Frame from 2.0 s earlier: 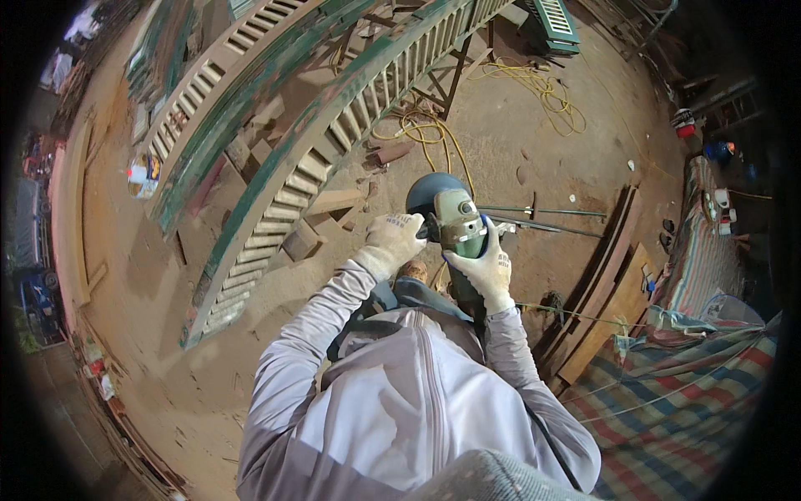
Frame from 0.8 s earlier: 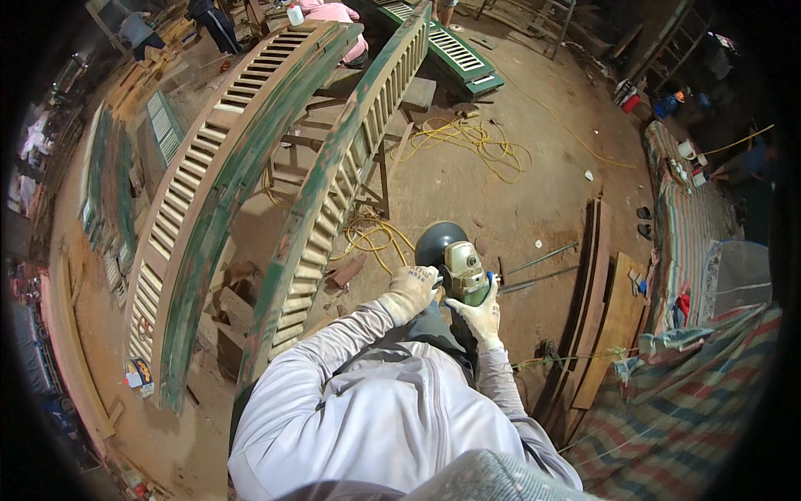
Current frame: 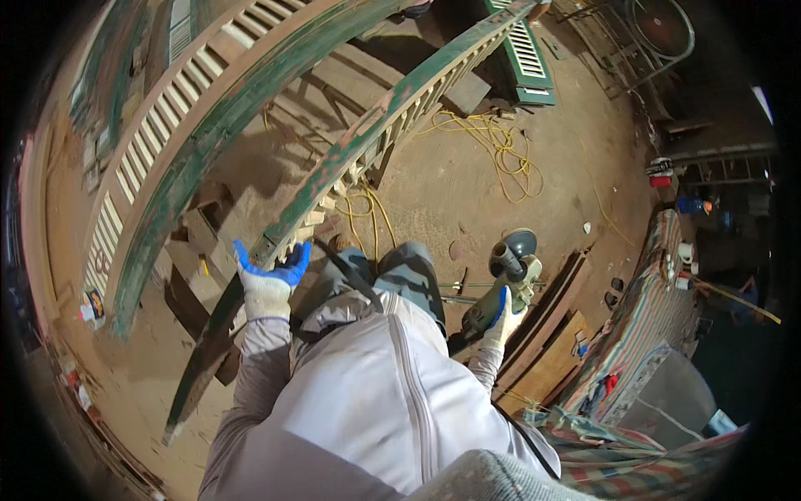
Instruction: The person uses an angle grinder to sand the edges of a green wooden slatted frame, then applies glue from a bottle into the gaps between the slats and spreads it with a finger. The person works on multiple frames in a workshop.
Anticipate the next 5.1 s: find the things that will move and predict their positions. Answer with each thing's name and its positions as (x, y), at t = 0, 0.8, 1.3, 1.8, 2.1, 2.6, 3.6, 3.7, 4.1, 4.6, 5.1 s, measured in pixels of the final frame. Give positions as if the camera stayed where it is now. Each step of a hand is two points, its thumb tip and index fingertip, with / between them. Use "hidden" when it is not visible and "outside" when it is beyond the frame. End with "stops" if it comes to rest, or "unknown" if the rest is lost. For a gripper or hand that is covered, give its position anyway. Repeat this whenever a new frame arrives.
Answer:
angle grinder with sanding disc: (507, 288) (566, 214) (553, 195) (540, 169) (541, 200) (551, 162) (495, 53) (493, 49) (485, 15) outside (501, 18)
green shutter with white slats: (319, 188) (365, 229) (359, 232) (325, 211) (334, 211) (345, 205) (334, 201) (334, 197) (331, 204) stops
left hand: (237, 242)/(280, 237) (313, 328)/(318, 307) (318, 320)/(327, 302) (288, 292)/(295, 272) (289, 286)/(295, 268) (279, 277)/(291, 267) (279, 277)/(290, 271) (278, 276)/(289, 269) (266, 235)/(276, 235) (386, 64)/(402, 77) (380, 48)/(376, 46)
right hand: (506, 288)/(522, 290) (575, 209)/(579, 209) (562, 190)/(566, 187) (526, 162)/(531, 156) (540, 181)/(545, 175) (553, 166)/(561, 166) (482, 93)/(499, 87) (479, 90)/(496, 83) (437, 90)/(448, 69) (406, 96)/(394, 95) (401, 91)/(380, 106)

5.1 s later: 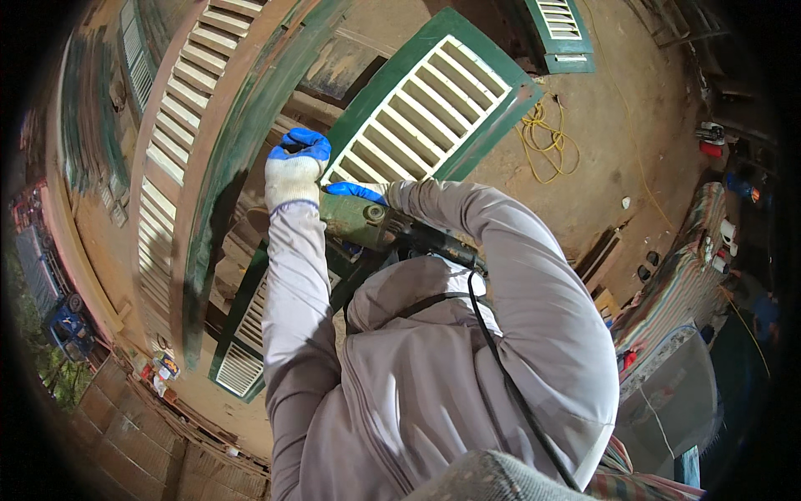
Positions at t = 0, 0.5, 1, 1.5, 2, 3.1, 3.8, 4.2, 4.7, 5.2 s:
angle grinder with sanding disc: (354, 218) (380, 201) (372, 178) (394, 129) hidden hidden (335, 265) stops
round tin of sawdust filler: (166, 366) (166, 366) (166, 366) (166, 366) (166, 366) (242, 370) (287, 406) (261, 396) (231, 383) (234, 377)
white glue bottle with red nozzle: (163, 372) (163, 372) (163, 372) (163, 372) (163, 372) (239, 383) (281, 427) (251, 428) (232, 423) (242, 438)
left hand: (290, 137)/(283, 140) (329, 99)/(340, 96) (370, 224)/(381, 210) (262, 318)/(250, 316) (244, 347)/(244, 356) (250, 366)/(253, 357) (297, 402)/(293, 400) (264, 394)/(260, 390) (233, 379)/(224, 377) (231, 372)/(231, 369)
right hand: (330, 188)/(315, 208) (400, 186)/(389, 193) (425, 200)/(437, 152) (415, 177)/(439, 146) (170, 348)/(151, 343) (253, 350)/(248, 351) (297, 403)/(281, 388) (259, 403)/(253, 393) (253, 392)/(248, 382) (274, 412)/(277, 409)

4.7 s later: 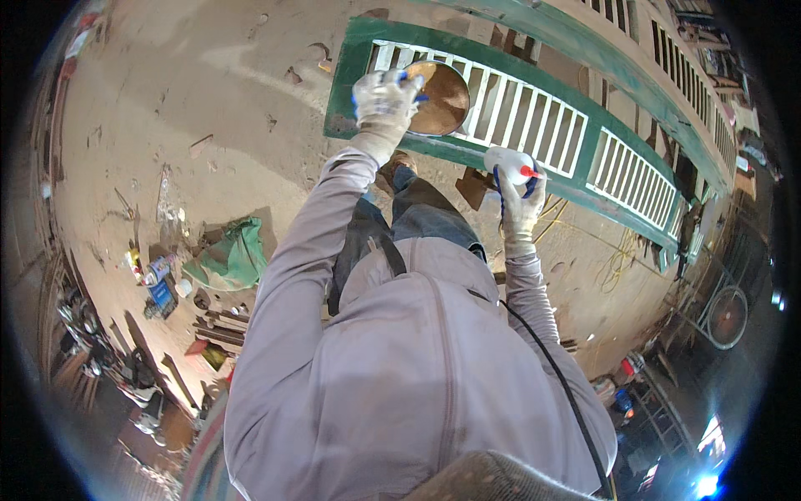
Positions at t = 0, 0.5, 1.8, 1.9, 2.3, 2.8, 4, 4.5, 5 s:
white glue bottle with red nozzle: (509, 167) (414, 215) (350, 225) (351, 224) (351, 216) (344, 209) (327, 189) (325, 151) (315, 141)
left hand: (416, 98)/(411, 74) (434, 90)/(433, 88) (359, 151)/(354, 106) (366, 151)/(363, 106) (373, 165)/(371, 116) (354, 143)/(341, 99) (345, 140)/(361, 132) (288, 144)/(283, 123) (259, 164)/(253, 162)
right hand: (496, 171)/(524, 158) (447, 230)/(476, 233) (371, 238)/(403, 239) (372, 238)/(404, 239) (373, 230)/(405, 229) (362, 223)/(396, 220) (349, 196)/(380, 190) (342, 160)/(373, 147) (335, 153)/(369, 140)

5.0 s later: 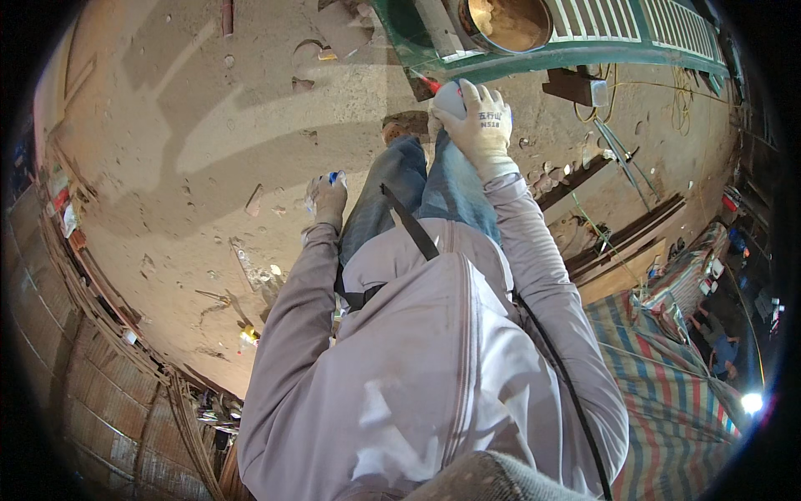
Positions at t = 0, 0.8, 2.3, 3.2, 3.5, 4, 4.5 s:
white glue bottle with red nozzle: (451, 101) (462, 98) (435, 122) (452, 171) (424, 140) (450, 106) (453, 102)
left hand: (341, 175)/(331, 177) (341, 174)/(330, 183) (428, 97)/(430, 91) (354, 130)/(353, 124) (406, 127)/(399, 111) (334, 159)/(329, 150) (347, 154)/(345, 146)
right hand: (437, 113)/(462, 82) (448, 108)/(476, 82) (438, 137)/(449, 99) (432, 180)/(443, 150) (409, 159)/(429, 114) (436, 118)/(464, 89) (440, 110)/(469, 85)

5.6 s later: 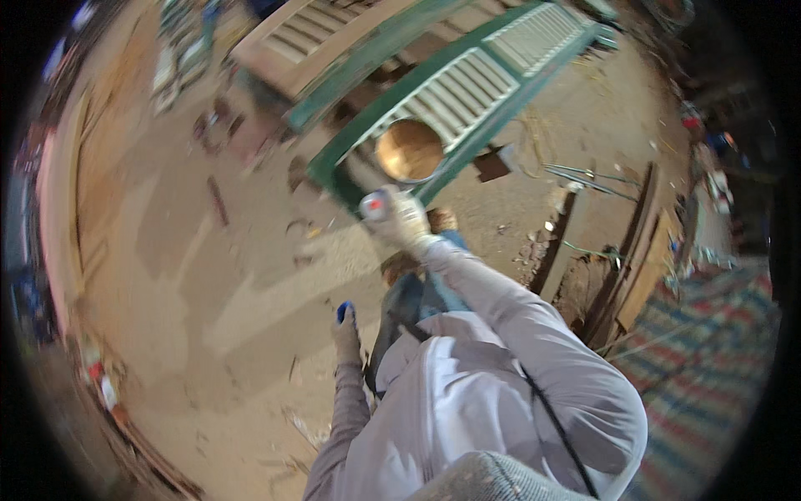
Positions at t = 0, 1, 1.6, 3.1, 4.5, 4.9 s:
round tin of sawdust filler: (409, 150) (398, 156) (428, 135) (485, 50) (489, 73) (489, 73)
white glue bottle with red nozzle: (377, 207) (534, 219) (603, 185) (636, 147) (600, 123) (593, 136)
left hand: (347, 305)/(351, 303) (364, 171)/(339, 172) (404, 163)/(388, 163) (473, 66)/(451, 66) (518, 72)/(515, 67) (543, 104)/(531, 80)
right hand: (370, 222)/(380, 194) (527, 226)/(536, 206) (596, 189)/(604, 177) (633, 148)/(634, 141) (596, 126)/(598, 116) (589, 139)/(591, 129)

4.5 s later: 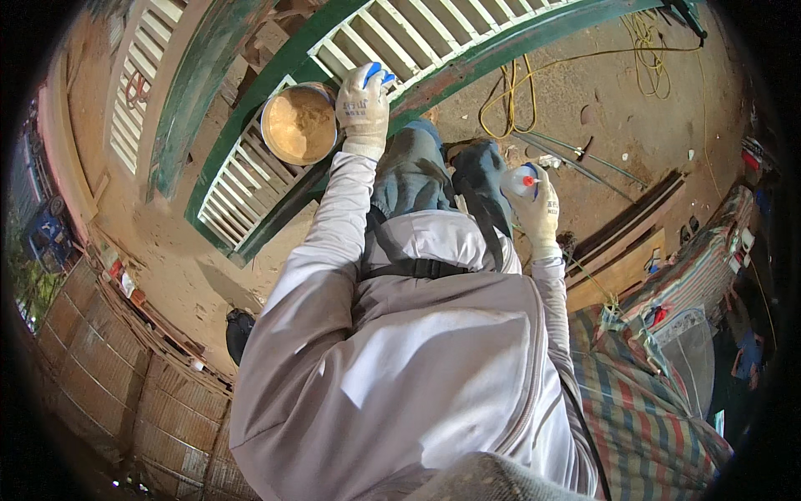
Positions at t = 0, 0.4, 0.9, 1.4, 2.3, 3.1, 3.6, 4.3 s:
round tin of sawdust filler: (300, 124) (300, 124) (300, 124) (300, 124) (300, 124) (300, 124) (302, 119) (411, 1)
white glue bottle with red nozzle: (521, 183) (500, 193) (491, 167) (440, 111) (440, 112) (427, 95) (416, 109) (608, 108)
left hand: (386, 82)/(381, 74) (420, 136)/(409, 94) (415, 125)/(405, 84) (406, 136)/(390, 101) (410, 135)/(392, 97) (410, 136)/(392, 103) (339, 149)/(313, 131) (447, 40)/(428, 27)
right hand: (507, 188)/(531, 167) (486, 199)/(510, 177) (473, 174)/(499, 148) (428, 124)/(454, 92) (429, 123)/(453, 93) (414, 113)/(437, 72) (409, 125)/(421, 92) (598, 110)/(615, 101)

